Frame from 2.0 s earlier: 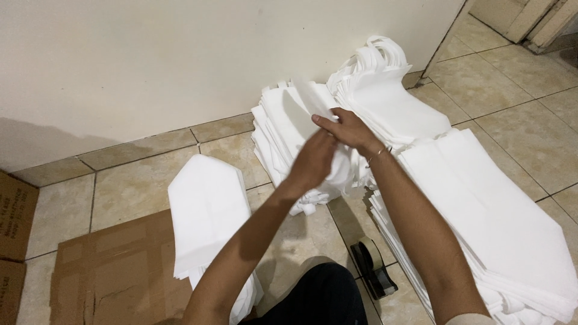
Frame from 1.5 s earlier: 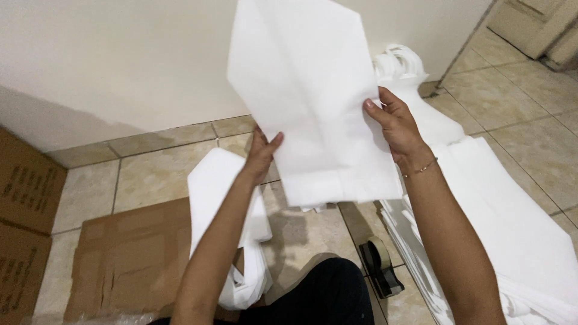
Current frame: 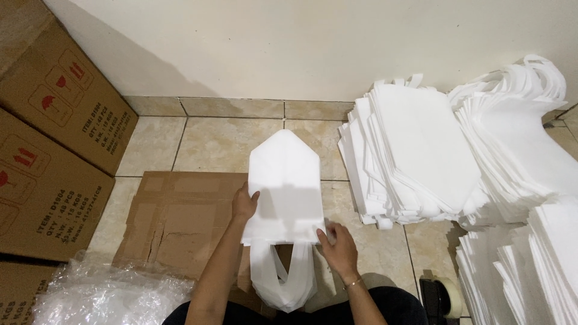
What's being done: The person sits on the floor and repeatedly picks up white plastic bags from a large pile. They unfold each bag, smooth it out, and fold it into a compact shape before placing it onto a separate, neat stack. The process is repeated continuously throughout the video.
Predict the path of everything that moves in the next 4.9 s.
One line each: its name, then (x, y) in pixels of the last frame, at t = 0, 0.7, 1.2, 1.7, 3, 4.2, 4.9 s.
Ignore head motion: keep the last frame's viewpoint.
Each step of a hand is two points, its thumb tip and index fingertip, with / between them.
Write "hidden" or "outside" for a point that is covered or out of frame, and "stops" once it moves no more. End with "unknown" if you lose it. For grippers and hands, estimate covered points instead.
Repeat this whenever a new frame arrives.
left hand: (257, 191)/(250, 182) (268, 209)/(246, 202) (264, 250)/(246, 234) (258, 219)/(246, 208) (283, 159)/(274, 147) (300, 174)/(285, 149) (296, 177)/(280, 162)
right hand: (318, 231)/(326, 228) (322, 230)/(329, 223) (323, 251)/(331, 241) (309, 227)/(315, 216) (299, 155)/(304, 143) (299, 149)/(300, 146) (293, 151)/(293, 143)

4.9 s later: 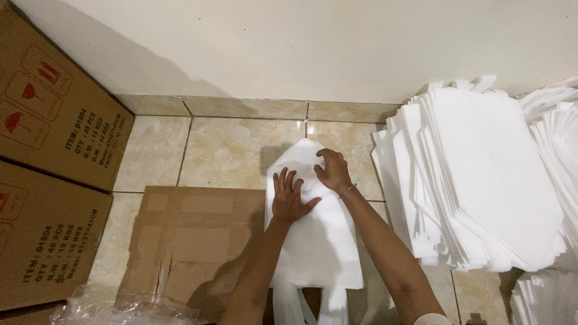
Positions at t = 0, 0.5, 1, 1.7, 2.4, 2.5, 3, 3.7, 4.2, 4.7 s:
right hand: (317, 166)/(317, 156) (319, 178)/(312, 175) (322, 169)/(319, 158) (322, 187)/(316, 185) (323, 169)/(323, 160) (323, 170)/(324, 158) (320, 188)/(316, 186) (326, 168)/(326, 156) (327, 169)/(322, 165) (319, 188)/(309, 183)

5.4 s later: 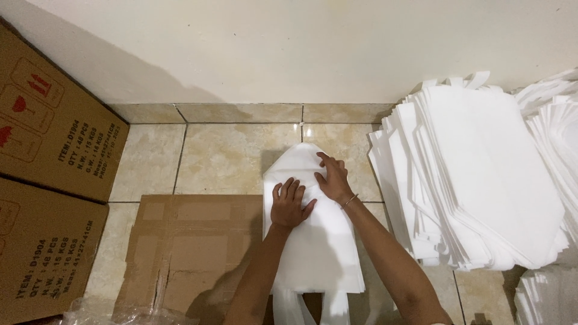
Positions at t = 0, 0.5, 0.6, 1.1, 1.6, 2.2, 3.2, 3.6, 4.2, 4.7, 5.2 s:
right hand: (318, 174)/(318, 155) (317, 188)/(310, 183) (316, 187)/(312, 184) (315, 174)/(313, 161) (316, 178)/(311, 168) (320, 169)/(319, 159) (316, 183)/(313, 184) (318, 171)/(319, 163) (321, 174)/(315, 160) (316, 174)/(311, 175) (311, 172)/(319, 153)

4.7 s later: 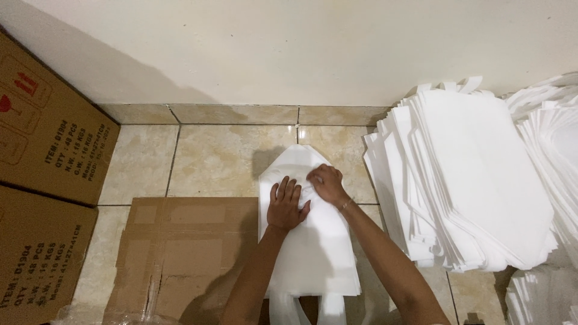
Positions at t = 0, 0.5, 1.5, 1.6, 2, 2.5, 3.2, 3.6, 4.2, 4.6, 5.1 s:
left hand: (310, 201)/(300, 186) (311, 201)/(300, 188) (310, 201)/(300, 188) (310, 201)/(301, 187) (311, 200)/(299, 181) (307, 202)/(303, 181) (306, 202)/(301, 183) (317, 206)/(291, 175) (311, 193)/(311, 170) (317, 199)/(309, 183) (345, 231)/(331, 212)
right hand: (312, 177)/(307, 178) (307, 175)/(315, 156) (313, 170)/(320, 155) (314, 171)/(319, 156) (317, 180)/(307, 175) (310, 169)/(312, 163) (310, 182)/(301, 177) (316, 200)/(321, 180) (318, 243)/(318, 217) (320, 248)/(321, 223) (375, 263)/(372, 246)

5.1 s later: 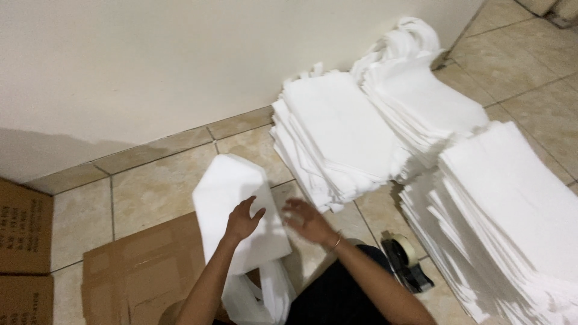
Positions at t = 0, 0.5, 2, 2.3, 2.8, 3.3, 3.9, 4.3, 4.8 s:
white tote bag: (339, 128) (342, 124) (354, 122) (343, 119) (332, 83) (255, 98) (163, 150) (226, 180) (232, 205)
left hand: (264, 207)/(254, 197) (324, 160)/(313, 154) (338, 124)/(336, 120) (330, 123)/(305, 102) (294, 79)/(317, 57) (104, 58)/(105, 40) (78, 93)/(81, 51) (199, 222)/(199, 224) (219, 250)/(213, 240)
right hand: (283, 218)/(282, 208) (378, 150)/(387, 143) (379, 144)/(397, 133) (358, 149)/(376, 132) (358, 146)/(366, 134) (326, 156)/(341, 171) (257, 177)/(256, 171) (271, 202)/(274, 196) (276, 243)/(284, 225)

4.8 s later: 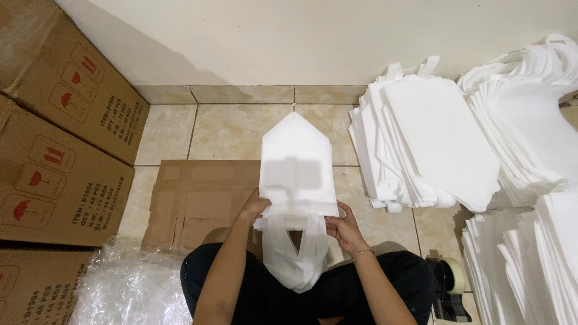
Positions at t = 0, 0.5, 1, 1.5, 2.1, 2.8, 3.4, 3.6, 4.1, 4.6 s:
white tote bag: (440, 140) (440, 140) (440, 140) (440, 140) (440, 140) (441, 131) (502, 85) (510, 77) (301, 108) (297, 165)
left hand: (270, 204)/(266, 193) (275, 191)/(255, 187) (282, 188)/(266, 182) (283, 188)/(269, 180) (304, 166)/(294, 153) (411, 150)/(400, 149) (479, 75)/(485, 80) (471, 63)/(476, 75) (246, 129)/(247, 122) (270, 198)/(264, 183)
right hand: (325, 218)/(336, 205) (347, 196)/(350, 194) (326, 198)/(343, 187) (315, 198)/(335, 182) (399, 164)/(399, 159) (462, 160)/(487, 158) (498, 119)/(556, 90) (479, 97)/(523, 65) (362, 129)/(363, 127) (332, 195)/(333, 196)

